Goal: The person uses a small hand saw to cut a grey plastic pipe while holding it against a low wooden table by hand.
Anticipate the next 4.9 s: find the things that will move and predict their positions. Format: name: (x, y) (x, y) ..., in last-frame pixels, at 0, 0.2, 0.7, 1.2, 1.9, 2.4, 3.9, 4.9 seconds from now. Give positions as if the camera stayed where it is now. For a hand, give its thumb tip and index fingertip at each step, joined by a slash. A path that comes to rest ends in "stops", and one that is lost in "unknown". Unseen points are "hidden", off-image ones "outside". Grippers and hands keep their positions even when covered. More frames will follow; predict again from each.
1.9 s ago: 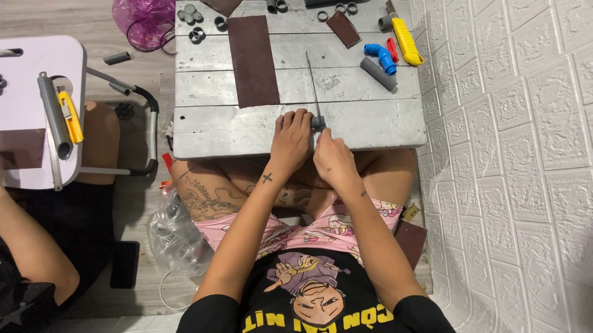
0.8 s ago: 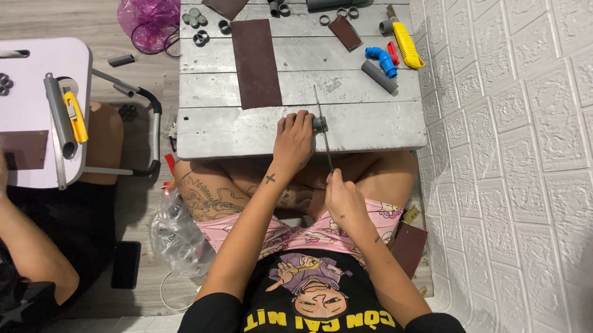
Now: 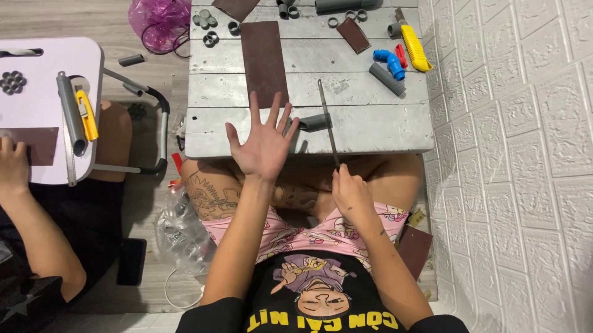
small hand saw with black handle: (331, 134) (331, 128) (328, 99) (332, 93) (332, 93) (326, 92) (317, 84) (318, 113)
short grey plastic pipe: (313, 122) (313, 122) (313, 122) (313, 122) (313, 122) (308, 90) (307, 94) (307, 94)
left hand: (225, 124)/(252, 92) (249, 124)/(257, 92) (255, 136)/(246, 151) (260, 126)/(275, 108) (361, 159)/(365, 101) (311, 96)/(307, 80) (312, 100)/(309, 88) (312, 98)/(306, 89)
right hand: (337, 175)/(338, 175) (336, 166)/(341, 169) (342, 134)/(349, 135) (328, 145)/(316, 145) (350, 127)/(330, 88) (344, 129)/(352, 114) (320, 122)/(321, 126) (321, 156)/(326, 154)

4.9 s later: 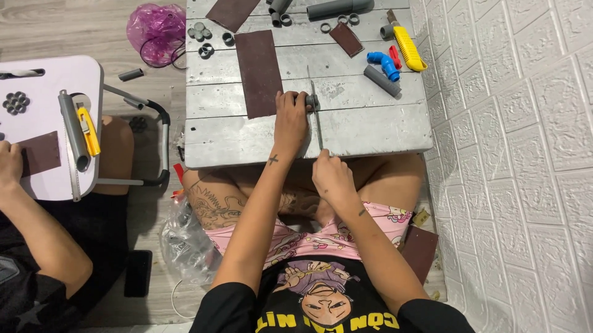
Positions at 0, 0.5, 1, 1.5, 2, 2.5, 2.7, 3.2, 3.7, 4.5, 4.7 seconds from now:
small hand saw with black handle: (317, 119) (321, 142) (313, 87) (320, 133) (313, 85) (320, 130) (311, 89) (376, 158) (319, 84) (311, 74) (312, 75)
right hand: (321, 162)/(326, 160) (324, 182)/(330, 174) (315, 127)/(320, 128) (323, 179)/(330, 170) (314, 127)/(321, 123) (319, 172)/(328, 170) (314, 126)/(320, 128) (388, 222)/(393, 229) (323, 123)/(327, 123) (317, 119)/(321, 110) (317, 118)/(321, 114)

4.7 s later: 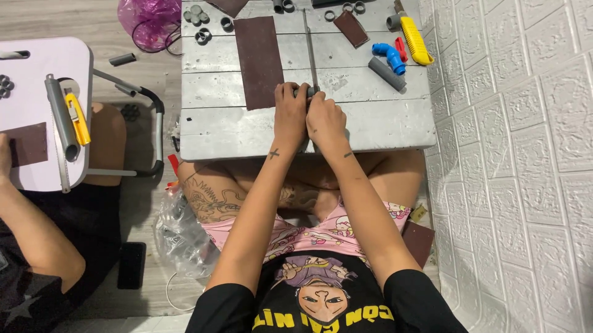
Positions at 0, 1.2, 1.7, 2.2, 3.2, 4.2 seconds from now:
small hand saw with black handle: (312, 64) (316, 75) (297, 8) outside (296, 36) (322, 7)
short grey plastic pipe: (304, 93) (306, 91) (290, 18) outside (280, 12) (275, 5)
left hand: (311, 97)/(304, 87) (313, 97)/(307, 85) (288, 31)/(282, 21) outside (263, 13)/(269, 22) (292, 2)/(287, 16)
right hand: (316, 109)/(321, 105) (325, 122)/(325, 121) (310, 50)/(316, 55) (290, 32)/(282, 30) (303, 66)/(307, 82) (354, 7)/(355, 9)

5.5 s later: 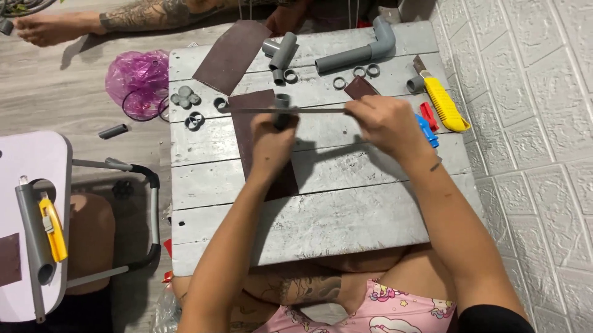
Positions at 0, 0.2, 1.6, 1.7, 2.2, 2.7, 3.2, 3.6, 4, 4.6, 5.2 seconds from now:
small hand saw with black handle: (315, 111) (301, 116) (308, 114) (305, 113) (292, 114) (333, 94) (345, 57) (341, 59) (309, 113) (312, 117) (327, 86)
short grey plastic pipe: (282, 111) (291, 116) (286, 117) (286, 115) (290, 116) (251, 107) (293, 154) (309, 175) (295, 117) (295, 116) (289, 99)
left hand: (298, 117)/(290, 134) (306, 123)/(297, 137) (308, 120)/(299, 138) (308, 123)/(301, 136) (306, 126)/(301, 136) (268, 111)/(264, 124) (325, 149)/(315, 177) (343, 170)/(328, 193) (312, 117)/(299, 139) (307, 116)/(300, 133) (307, 107)/(299, 118)
right hand: (355, 108)/(351, 111) (347, 112)/(342, 115) (336, 113)/(335, 114) (336, 113)/(332, 114) (330, 112)/(329, 114) (377, 88)/(373, 89) (381, 96)/(363, 90) (380, 97)/(366, 90) (343, 110)/(340, 113) (349, 117)/(343, 117) (355, 95)/(350, 89)

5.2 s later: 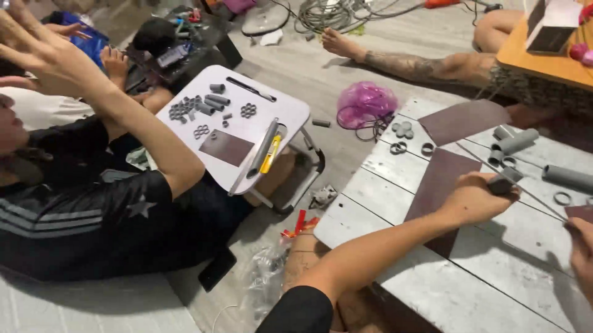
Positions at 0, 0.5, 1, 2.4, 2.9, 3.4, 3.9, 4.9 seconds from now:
small hand saw with black handle: (536, 198) (531, 199) (535, 209) (527, 207) (518, 202) (517, 202) (524, 202) (524, 200)
short grey plastic pipe: (502, 182) (498, 185) (499, 192) (507, 194) (504, 193) (503, 191) (495, 187) (497, 188)
left hand: (517, 200)/(500, 204) (510, 203)/(507, 209) (512, 206)/(495, 213) (521, 210)/(506, 218) (516, 208)/(502, 216) (513, 205)/(499, 214) (503, 202)/(494, 211) (504, 203)/(493, 211)
right hand: (569, 228)/(566, 219) (553, 243)/(559, 224) (575, 236)/(567, 231) (574, 234)/(567, 231) (566, 232)/(560, 228) stops

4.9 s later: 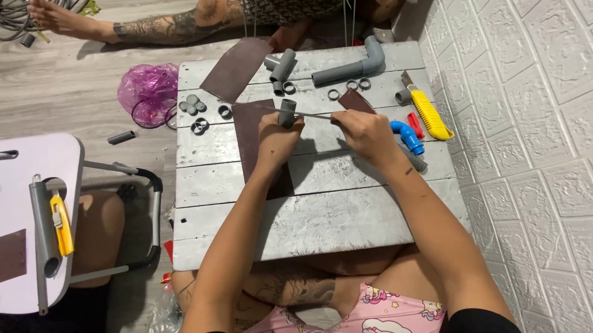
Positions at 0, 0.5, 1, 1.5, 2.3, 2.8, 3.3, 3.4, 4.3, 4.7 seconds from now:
small hand saw with black handle: (306, 114) (312, 114) (368, 175) (372, 189) (310, 151) (312, 142) (312, 139) (313, 139) (322, 185) (318, 162)
short grey plastic pipe: (286, 115) (270, 111) (299, 195) (307, 198) (300, 155) (302, 150) stops
left hand: (299, 123)/(295, 134) (282, 115)/(279, 127) (308, 225)/(303, 181) (314, 216)/(306, 190) (299, 160)/(299, 147) (305, 154)/(302, 142) (310, 151)/(305, 140) stops
right hand: (337, 119)/(333, 120) (349, 121)/(343, 117) (363, 207)/(357, 207) (368, 224)/(365, 233) (315, 183)/(317, 195) (315, 174)/(318, 183) (317, 172)/(319, 183) (317, 173)/(319, 184) (328, 216)/(333, 228) (323, 192)/(327, 205)

